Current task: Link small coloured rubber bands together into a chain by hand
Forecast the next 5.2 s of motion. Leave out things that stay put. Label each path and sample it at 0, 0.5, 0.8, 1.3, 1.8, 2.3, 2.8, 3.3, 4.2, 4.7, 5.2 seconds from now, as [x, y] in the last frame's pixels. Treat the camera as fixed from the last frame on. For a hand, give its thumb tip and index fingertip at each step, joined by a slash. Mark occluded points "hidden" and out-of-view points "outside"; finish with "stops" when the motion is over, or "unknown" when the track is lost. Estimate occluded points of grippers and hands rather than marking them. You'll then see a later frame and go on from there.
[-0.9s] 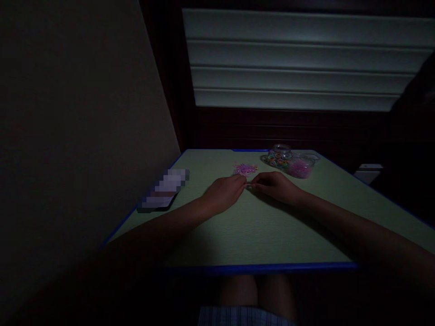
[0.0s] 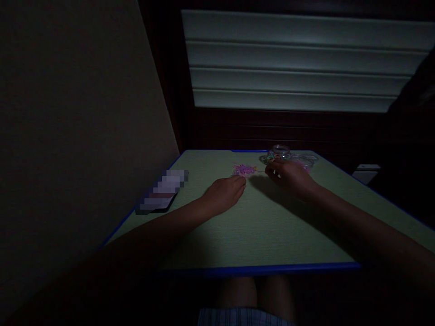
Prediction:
small rubber band chain: [262, 171] [282, 166] [293, 163] [310, 159] [308, 159] [284, 168] [259, 178] [255, 178] hidden hidden hidden
right hand: [270, 172]/[267, 174] [317, 152]/[314, 153] [317, 157]/[316, 158] [316, 158]/[314, 160] [313, 159]/[312, 159] [283, 162]/[281, 162] [262, 182]/[258, 181] [258, 180]/[255, 180] [253, 176]/[252, 177] [252, 175]/[252, 180] [252, 176]/[251, 181]

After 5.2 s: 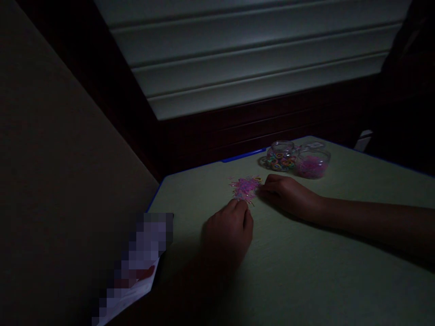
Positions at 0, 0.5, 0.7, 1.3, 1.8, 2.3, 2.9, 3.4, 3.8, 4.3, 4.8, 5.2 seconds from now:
small rubber band chain: hidden hidden hidden [255, 194] [255, 202] stops
left hand: [246, 212]/[247, 216] [247, 213]/[247, 216] [247, 213]/[247, 216] [249, 208]/[251, 212] [253, 208]/[251, 205] [252, 207]/[253, 204] [249, 207]/[251, 210] stops
right hand: [261, 194]/[261, 199] [263, 190]/[261, 193] [265, 189]/[262, 192] [266, 196]/[263, 198] [264, 201]/[262, 202] [264, 205]/[260, 203] [263, 204]/[261, 203] [262, 205]/[259, 205] [261, 207]/[256, 204] [260, 209]/[257, 206] [261, 208]/[258, 207] [263, 207]/[259, 205]

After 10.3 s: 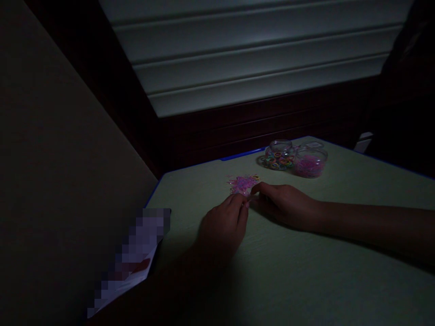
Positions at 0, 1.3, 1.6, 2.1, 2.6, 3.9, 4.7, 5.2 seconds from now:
small rubber band chain: [249, 199] [250, 200] [252, 199] [252, 199] [252, 201] [309, 149] [307, 150] hidden
right hand: [255, 204]/[253, 197] [255, 202]/[255, 199] [257, 201]/[256, 201] [256, 203]/[253, 198] [258, 202]/[257, 202] [317, 148]/[313, 150] [310, 152]/[307, 151] [269, 199]/[263, 197]

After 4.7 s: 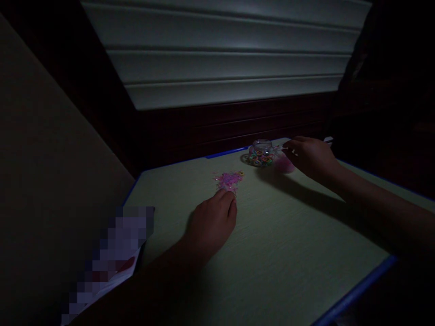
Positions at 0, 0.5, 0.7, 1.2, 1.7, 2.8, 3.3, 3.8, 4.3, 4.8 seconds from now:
small rubber band chain: [283, 149] hidden hidden hidden hidden [235, 186] [236, 189] [236, 189] [234, 187] [234, 190]
left hand: [233, 203]/[234, 207] [233, 202]/[234, 205] [233, 202]/[234, 204] [233, 203]/[233, 205] [233, 202]/[234, 204] [230, 196]/[232, 199] [235, 199]/[237, 196] [235, 196]/[237, 198] [230, 194]/[231, 200] [232, 197]/[234, 202]
right hand: [286, 151]/[283, 150] [252, 193]/[247, 191] [240, 193]/[238, 193] [238, 194]/[235, 194] [237, 194]/[236, 194] [240, 182]/[243, 188] [238, 188]/[239, 192] [238, 188]/[239, 193] [240, 185]/[238, 185] [238, 187]/[238, 190]

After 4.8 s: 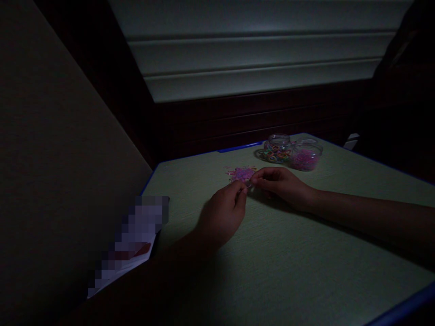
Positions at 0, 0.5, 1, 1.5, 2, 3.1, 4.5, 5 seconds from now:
small rubber band chain: [248, 185] [249, 186] [249, 186] [248, 186] [248, 184] [247, 184] [256, 191] [290, 147]
left hand: [245, 191]/[246, 197] [246, 191]/[247, 196] [247, 193]/[248, 191] [247, 193]/[247, 188] [247, 189]/[247, 194] [244, 190]/[245, 194] [251, 196]/[252, 198] [250, 197]/[251, 201]
right hand: [252, 181]/[252, 184] [251, 181]/[256, 185] [253, 181]/[255, 184] [253, 182]/[254, 183] [252, 184]/[254, 183] [251, 186]/[253, 185] [263, 191]/[262, 193] [296, 148]/[293, 150]

